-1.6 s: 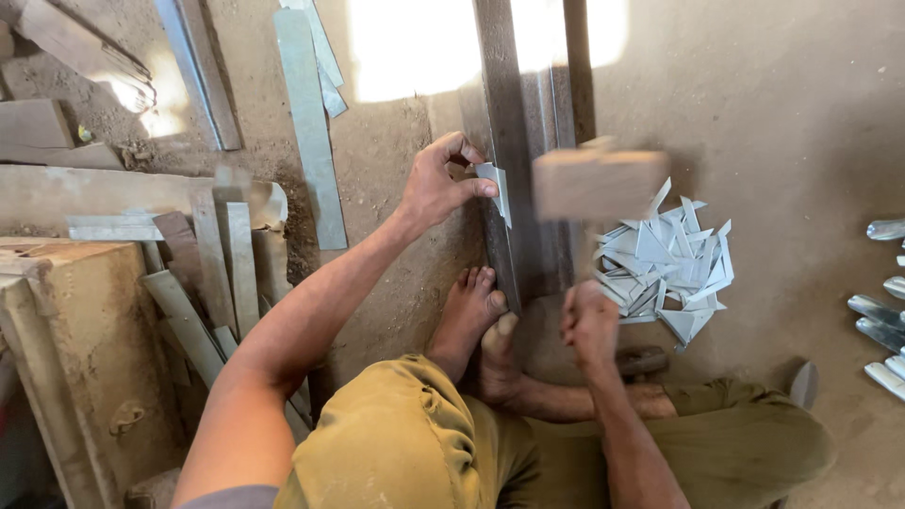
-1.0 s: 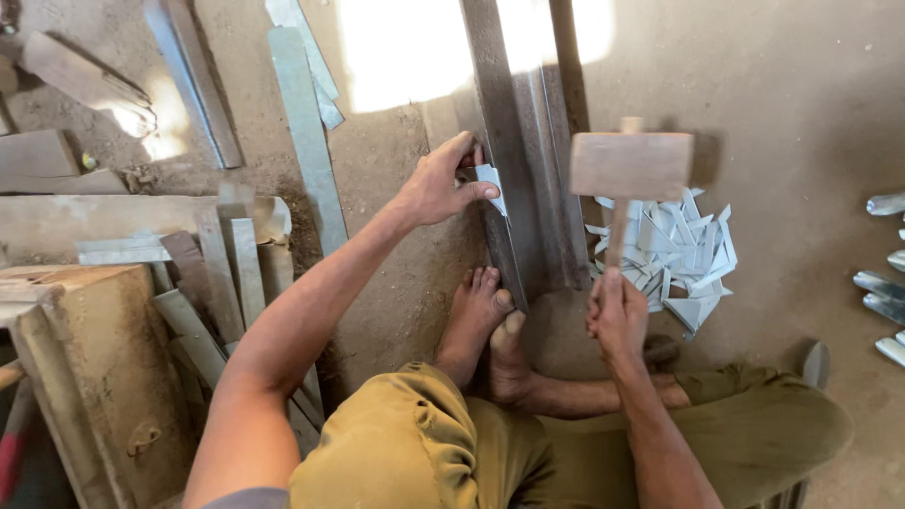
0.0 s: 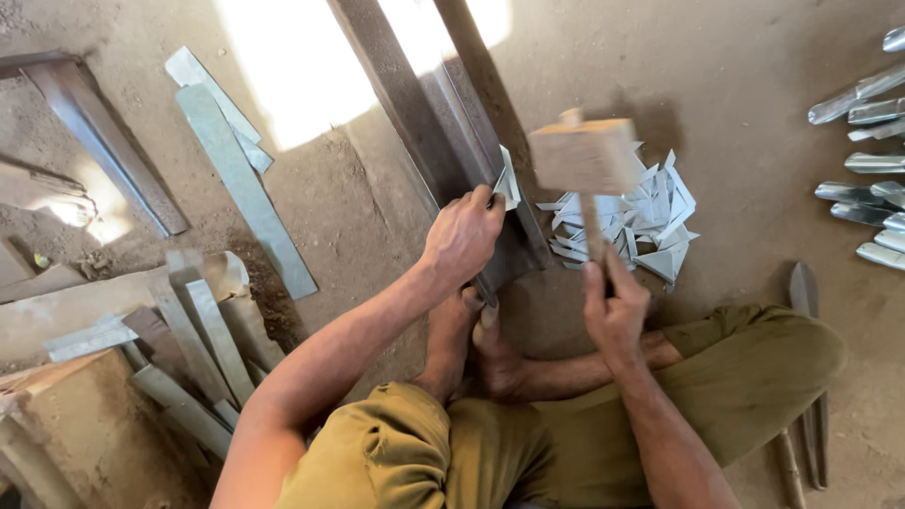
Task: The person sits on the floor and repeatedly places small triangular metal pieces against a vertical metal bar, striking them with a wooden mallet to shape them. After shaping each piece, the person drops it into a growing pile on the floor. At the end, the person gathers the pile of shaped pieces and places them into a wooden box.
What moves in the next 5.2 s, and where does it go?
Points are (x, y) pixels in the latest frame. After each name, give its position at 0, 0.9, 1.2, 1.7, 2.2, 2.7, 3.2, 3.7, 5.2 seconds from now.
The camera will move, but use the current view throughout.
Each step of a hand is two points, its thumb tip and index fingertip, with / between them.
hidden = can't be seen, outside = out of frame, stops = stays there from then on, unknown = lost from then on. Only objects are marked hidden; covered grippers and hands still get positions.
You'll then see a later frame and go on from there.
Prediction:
wooden mallet: (585, 163) (877, 316) (836, 452) (742, 414) (756, 427) (773, 443) stops
pile of triangular metal pieces: (629, 219) (629, 219) (629, 219) (629, 219) (629, 219) (629, 219) (636, 211) (625, 213) (662, 238)
left hand: (483, 228)/(494, 200) (533, 276)/(544, 234) (408, 237)/(410, 222) (407, 292)/(418, 270) (420, 289)/(430, 261) (557, 194)/(553, 117) (593, 208)/(589, 169) (591, 198)/(562, 169) (614, 247)/(625, 184)
right hand: (588, 270)/(598, 246) (786, 411)/(784, 416) (738, 486)/(744, 487) (691, 412)/(708, 431) (512, 261)/(512, 228) (630, 276)/(677, 207) (615, 255)/(640, 210) (615, 211)/(640, 168) (612, 258)/(656, 194)

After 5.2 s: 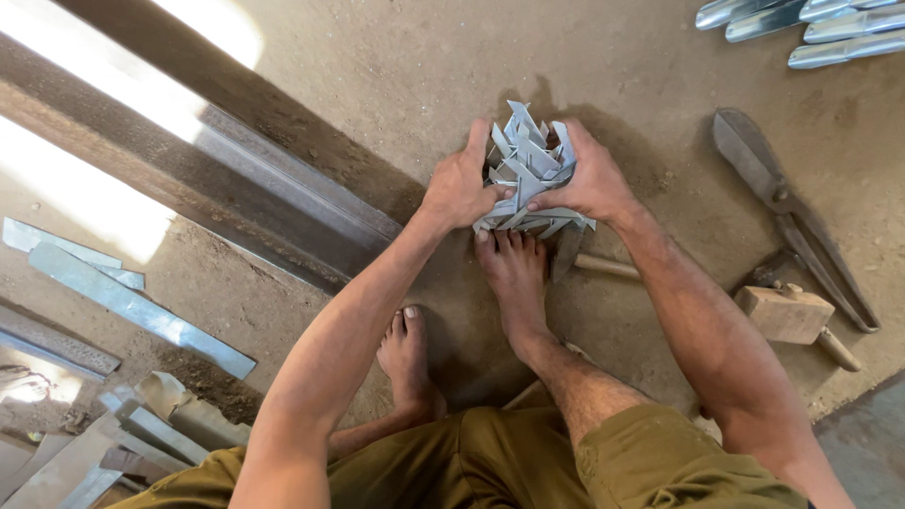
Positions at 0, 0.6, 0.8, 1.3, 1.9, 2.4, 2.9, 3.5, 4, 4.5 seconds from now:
pile of triangular metal pieces: (532, 173) (562, 143) (607, 113) (645, 102) (571, 112) (574, 118) (724, 169) outside outside outside
small triangular metal piece: hidden (562, 211) (562, 211) (579, 214) (567, 85) hidden hidden hidden hidden hidden
left hand: (518, 188)/(495, 116) (555, 152)/(543, 73) (551, 84)/(534, 52) (560, 211)/(570, 178) (580, 110)/(562, 93) (444, 69)/(420, 47) (480, 311)/(445, 286) outside unknown
right hand: (508, 208)/(526, 113) (538, 168)/(558, 95) (599, 126)/(626, 42) (643, 100)/(688, 20) (576, 115)/(606, 49) (605, 115)/(634, 60) (895, 195)/(890, 145) outside outside outside

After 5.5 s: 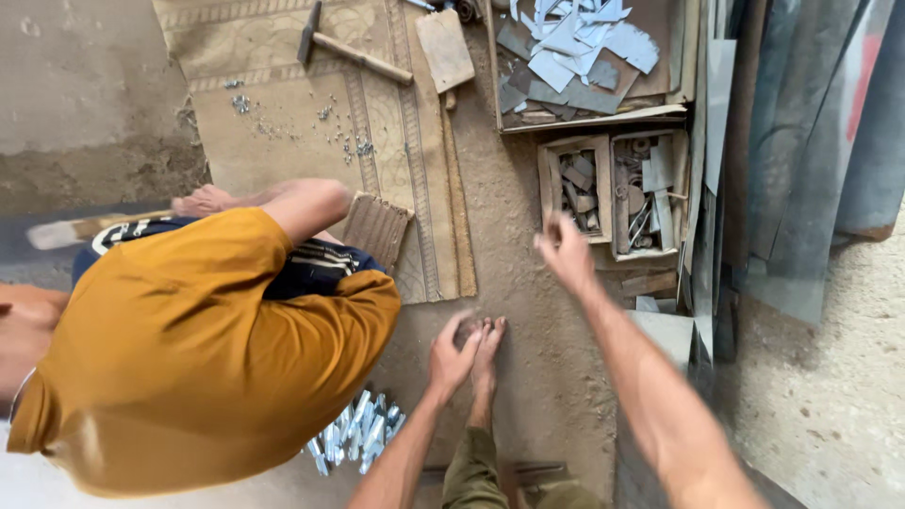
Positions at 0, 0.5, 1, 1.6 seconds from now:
left hand: (485, 327)/(475, 303) (485, 409)/(471, 392) outside outside
right hand: (523, 227)/(538, 203) (501, 331)/(493, 309) (496, 390)/(490, 369) outside/(442, 496)

